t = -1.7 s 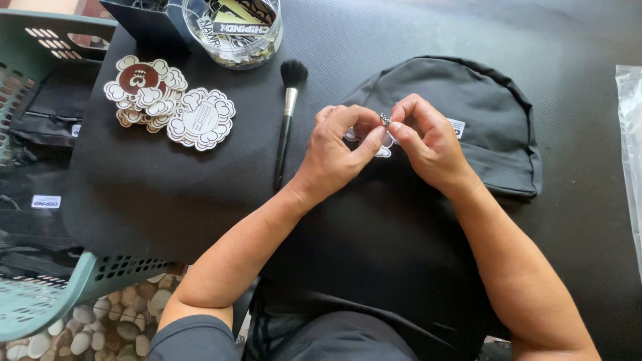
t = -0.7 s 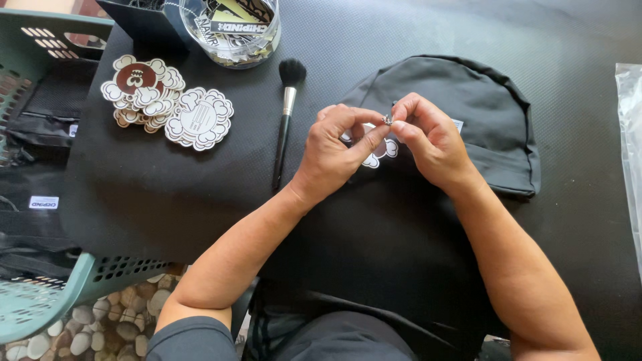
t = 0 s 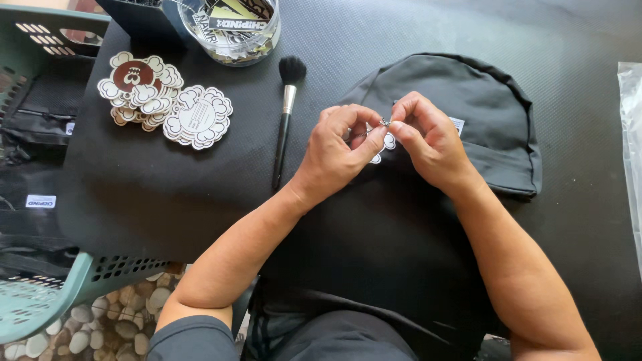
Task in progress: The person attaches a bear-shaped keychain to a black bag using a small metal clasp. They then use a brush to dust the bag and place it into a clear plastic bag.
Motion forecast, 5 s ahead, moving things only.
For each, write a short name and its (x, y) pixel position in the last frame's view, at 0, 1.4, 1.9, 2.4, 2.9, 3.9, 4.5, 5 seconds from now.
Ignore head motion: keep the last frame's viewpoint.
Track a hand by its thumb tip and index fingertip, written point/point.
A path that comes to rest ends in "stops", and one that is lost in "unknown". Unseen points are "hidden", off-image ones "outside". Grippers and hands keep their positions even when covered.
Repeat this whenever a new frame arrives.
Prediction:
bear-shaped keychain tag: (372, 141) (367, 130) (355, 133) (366, 140) (360, 137) (374, 113) (371, 124) (371, 124)
black makeup brush: (285, 120) (285, 120) (285, 120) (285, 120) (285, 120) (285, 120) (418, 100) (531, 64)
left hand: (384, 131)/(380, 129) (383, 122)/(384, 115) (374, 115)/(374, 111) (373, 121)/(370, 121) (371, 119)/(368, 117) (303, 118)/(295, 88) (441, 72)/(428, 40) (380, 70)/(354, 67)
right hand: (393, 120)/(393, 123) (357, 134)/(358, 135) (354, 139)/(358, 141) (385, 145)/(398, 124) (360, 164)/(379, 128) (396, 109)/(407, 86) (414, 109)/(430, 92) (533, 64)/(538, 65)

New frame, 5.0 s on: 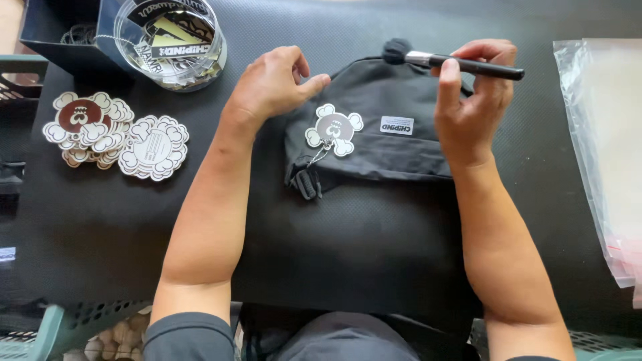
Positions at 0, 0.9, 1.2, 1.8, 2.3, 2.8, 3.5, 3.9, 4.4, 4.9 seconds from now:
black makeup brush: (451, 63) (503, 120) (486, 145) (486, 158) (377, 155) (428, 58) (473, 160) (507, 160) (416, 105) (436, 74)
left hand: (327, 80)/(303, 80) (321, 92)/(313, 94) (322, 93)/(313, 93) (322, 95)/(313, 94) (320, 79)/(305, 91) (318, 81)/(311, 89) (327, 100)/(313, 91) (326, 100)/(315, 90) (326, 98)/(317, 88) (319, 82)/(314, 89)
right hand: (457, 61)/(462, 62) (503, 109)/(504, 116) (490, 136)/(489, 141) (488, 157)/(487, 150) (380, 161)/(374, 148) (426, 69)/(433, 53) (481, 156)/(471, 153) (511, 154)/(506, 153) (414, 109)/(410, 97) (428, 75)/(435, 63)

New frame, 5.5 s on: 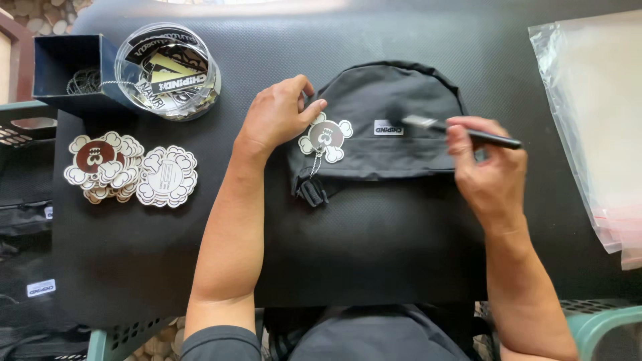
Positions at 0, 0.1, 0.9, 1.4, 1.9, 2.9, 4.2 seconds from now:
black makeup brush: (451, 130) (507, 124) (455, 170) (454, 105) (363, 118) (562, 171) (510, 174)
left hand: (322, 106)/(307, 100) (322, 106)/(308, 99) (325, 115)/(309, 97) (322, 109)/(310, 97) (311, 71)/(305, 102) (325, 100)/(307, 94) (309, 187)/(320, 155)
right hand: (453, 127)/(450, 123) (507, 125)/(510, 118) (456, 162)/(449, 160) (450, 102)/(456, 94) (362, 116)/(354, 114) (577, 167)/(564, 169) (483, 176)/(474, 145)

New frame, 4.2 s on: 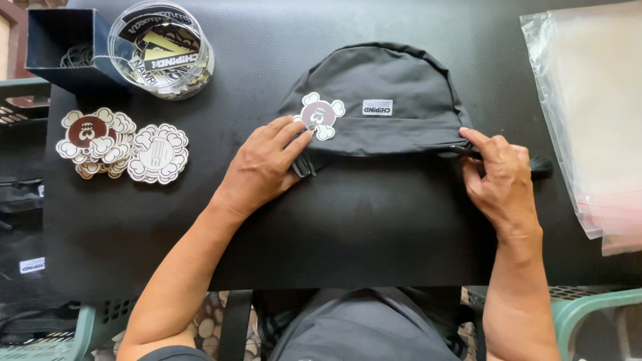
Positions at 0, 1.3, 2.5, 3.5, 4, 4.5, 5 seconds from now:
black fabric waist bag: (376, 102) (368, 133) stops
black makeup brush: (497, 158) (507, 66) (356, 149) (400, 145) (517, 134) (365, 137) (341, 138)
left hand: (298, 168)/(310, 134) (304, 89)/(284, 64) (295, 114)/(290, 73) (282, 103)/(287, 71) (281, 99)/(287, 76) stops
right hand: (470, 161)/(462, 129) (494, 62)/(505, 76) (357, 151)/(349, 145) (408, 130)/(394, 142) (530, 121)/(511, 125) (366, 153)/(360, 131) (341, 148)/(332, 136)

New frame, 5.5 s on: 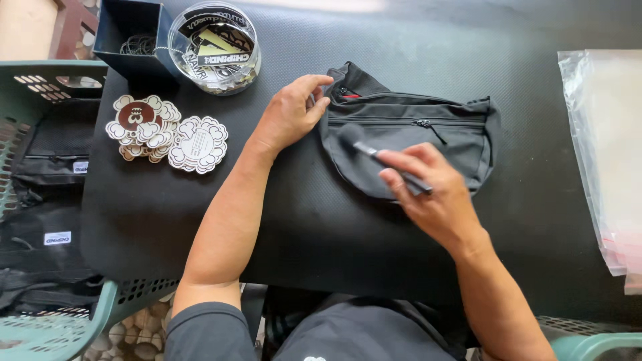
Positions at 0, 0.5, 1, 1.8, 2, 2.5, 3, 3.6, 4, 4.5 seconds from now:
black makeup brush: (385, 161) (439, 175) (548, 159) (444, 104) (400, 135) (453, 182) (511, 171) (432, 140) (506, 188) (392, 138)
left hand: (325, 103)/(332, 84) (325, 102)/(332, 84) (325, 102)/(331, 84) (325, 101)/(330, 84) (325, 102)/(330, 84) (326, 102)/(329, 86) (326, 98)/(328, 84) (331, 95)/(327, 84) (334, 97)/(329, 83) (328, 85)/(323, 77)
right hand: (385, 177)/(380, 154) (442, 169)/(429, 170) (563, 145)/(542, 155) (432, 112)/(440, 96) (402, 141)/(395, 130) (458, 176)/(445, 179) (528, 159)/(509, 164) (435, 137)/(427, 136) (522, 176)/(501, 181) (388, 152)/(388, 135)

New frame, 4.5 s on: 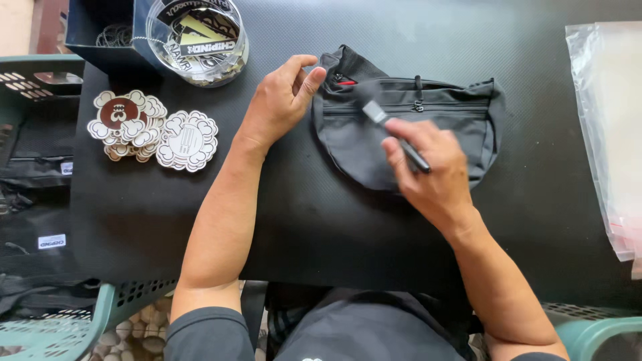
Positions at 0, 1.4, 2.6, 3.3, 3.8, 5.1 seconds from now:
black fabric waist bag: (404, 132) (406, 134) (476, 88) (441, 151) stops
bear-shaped keychain tag: hidden hidden (386, 3) (437, 79) (425, 80) (409, 100)
black makeup brush: (392, 130) (285, 120) stops
left hand: (321, 74)/(316, 65) (338, 103)/(324, 69) (328, 40)/(322, 24) (401, 53)/(398, 55) (422, 110)/(423, 62) (398, 119)/(391, 62)
right hand: (387, 144)/(387, 126) (489, 99)/(510, 89) (595, 138)/outside (397, 240)/(381, 239) (408, 240)/(383, 234) (426, 199)/(433, 165)

